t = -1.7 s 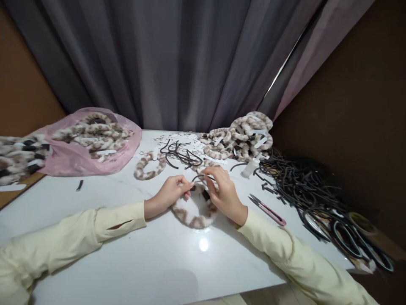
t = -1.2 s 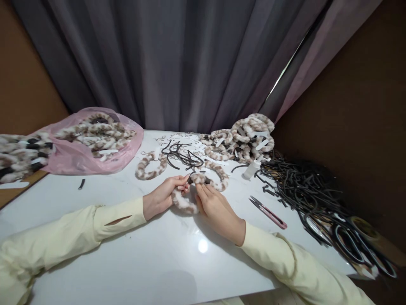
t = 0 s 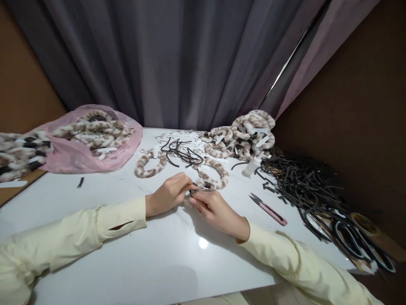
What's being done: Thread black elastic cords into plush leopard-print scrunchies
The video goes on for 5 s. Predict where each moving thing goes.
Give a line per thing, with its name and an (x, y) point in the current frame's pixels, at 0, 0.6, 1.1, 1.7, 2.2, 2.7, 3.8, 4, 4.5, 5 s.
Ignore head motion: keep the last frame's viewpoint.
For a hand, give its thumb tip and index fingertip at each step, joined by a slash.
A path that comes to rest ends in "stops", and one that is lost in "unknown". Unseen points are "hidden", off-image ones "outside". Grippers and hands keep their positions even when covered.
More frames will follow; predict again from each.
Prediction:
plush leopard-print scrunchie: (192, 192) (194, 202) (195, 212) (196, 207) (195, 201) (197, 206) (196, 205) (193, 194) (192, 189) (194, 188)
black elastic cord: (193, 191) (196, 194) (200, 195) (203, 184) (197, 185) (198, 187) (197, 183) (195, 178) (195, 175) (199, 182)
left hand: (193, 188)/(190, 194) (195, 188)/(193, 194) (197, 187)/(193, 193) (198, 187)/(194, 190) (198, 182)/(191, 185) (199, 184)/(192, 188) (195, 181)/(191, 184) (193, 176)/(189, 179) (195, 173)/(190, 178) (200, 177)/(195, 180)
right hand: (192, 200)/(200, 213) (205, 193)/(201, 200) (195, 187)/(197, 195) (200, 183)/(198, 178) (196, 189)/(197, 186) (197, 191)/(198, 191) (197, 189)/(198, 184) (196, 193)/(194, 191) (198, 189)/(197, 177) (194, 187)/(186, 195)

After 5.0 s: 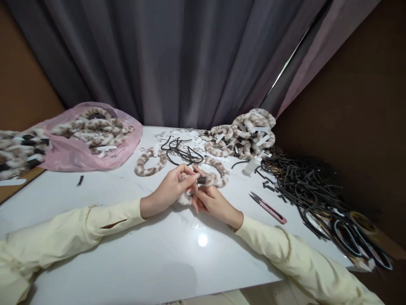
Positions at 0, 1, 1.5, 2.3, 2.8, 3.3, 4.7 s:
black elastic cord: (199, 180) (197, 188) (199, 192) (200, 196) (197, 185) (196, 181) (198, 190)
left hand: (201, 176)/(195, 179) (193, 189)/(194, 193) (195, 185)/(195, 188) (196, 197)/(198, 196) (193, 183)/(191, 183) (195, 186)/(191, 186) (195, 194)/(193, 194)
right hand: (194, 186)/(186, 194) (196, 198)/(201, 209) (209, 194)/(206, 197) (197, 187)/(201, 194) (197, 192)/(202, 179) (194, 191)/(194, 188) (196, 186)/(200, 188)

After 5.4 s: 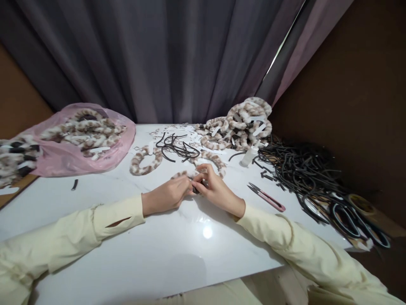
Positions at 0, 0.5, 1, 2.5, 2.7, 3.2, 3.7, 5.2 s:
black elastic cord: (195, 188) (195, 186) (195, 183) (194, 181) (194, 180) (193, 177) stops
left hand: (191, 191)/(190, 195) (188, 185)/(189, 187) (192, 181)/(191, 180) (193, 178)/(181, 187) (194, 178)/(184, 187) (192, 174)/(182, 181) (191, 173)/(185, 180) (192, 174)/(181, 180)
right hand: (194, 182)/(195, 174) (191, 189)/(188, 186) (192, 185)/(189, 182) (198, 179)/(193, 179) (197, 180)/(192, 175) (202, 179)/(199, 171) (205, 177)/(199, 175) (204, 179)/(194, 174)

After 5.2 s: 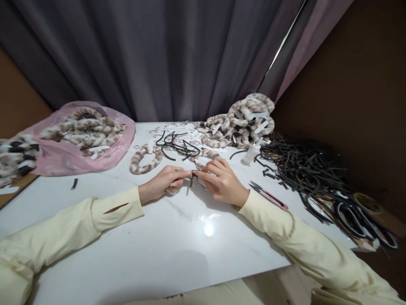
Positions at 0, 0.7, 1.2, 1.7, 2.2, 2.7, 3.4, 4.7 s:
black elastic cord: (192, 176) (194, 175) (197, 179) (199, 186) (198, 180) (194, 184) (196, 181) (195, 176)
left hand: (192, 172)/(181, 179) (195, 173)/(180, 182) (193, 180)/(184, 189) (194, 194)/(192, 200) (193, 180)/(190, 189) (191, 183)/(187, 192) (193, 179)/(184, 190) (194, 173)/(183, 182)
right hand: (204, 178)/(194, 173) (194, 185)/(195, 188) (201, 174)/(199, 180) (194, 181)/(199, 184) (199, 182)/(195, 177) (201, 179)/(196, 180) (198, 181)/(196, 177) (200, 176)/(194, 170)

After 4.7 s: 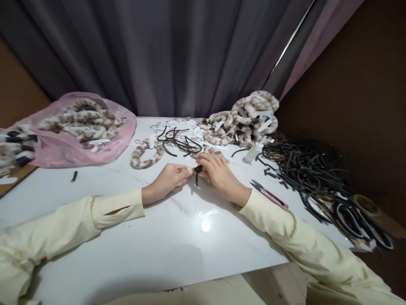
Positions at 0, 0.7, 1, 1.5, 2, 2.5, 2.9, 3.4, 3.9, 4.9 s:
left hand: (196, 170)/(185, 178) (194, 170)/(182, 179) (193, 173)/(185, 183) (195, 178)/(186, 188) (196, 175)/(182, 182) (194, 175)/(189, 180) (195, 173)/(187, 183) (196, 169)/(181, 177) (194, 174)/(189, 182) (193, 182)/(197, 178)
right hand: (202, 172)/(196, 167) (205, 178)/(196, 185) (207, 174)/(200, 178) (202, 173)/(200, 176) (200, 176)/(194, 177) (198, 177)/(195, 178) (197, 177)/(196, 176) (206, 176)/(196, 159) (206, 177)/(196, 166) (202, 179)/(196, 180)

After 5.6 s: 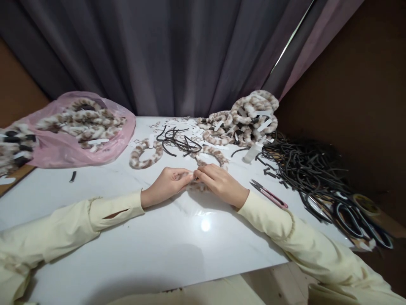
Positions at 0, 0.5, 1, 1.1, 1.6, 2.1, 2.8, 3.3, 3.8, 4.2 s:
left hand: (195, 176)/(186, 186) (198, 173)/(188, 181) (196, 174)/(187, 180) (195, 173)/(188, 178) (194, 172)/(187, 177) (194, 173)/(186, 178) (195, 178)/(180, 182) (191, 178)/(182, 187) (192, 182)/(193, 188) (194, 178)/(195, 181)

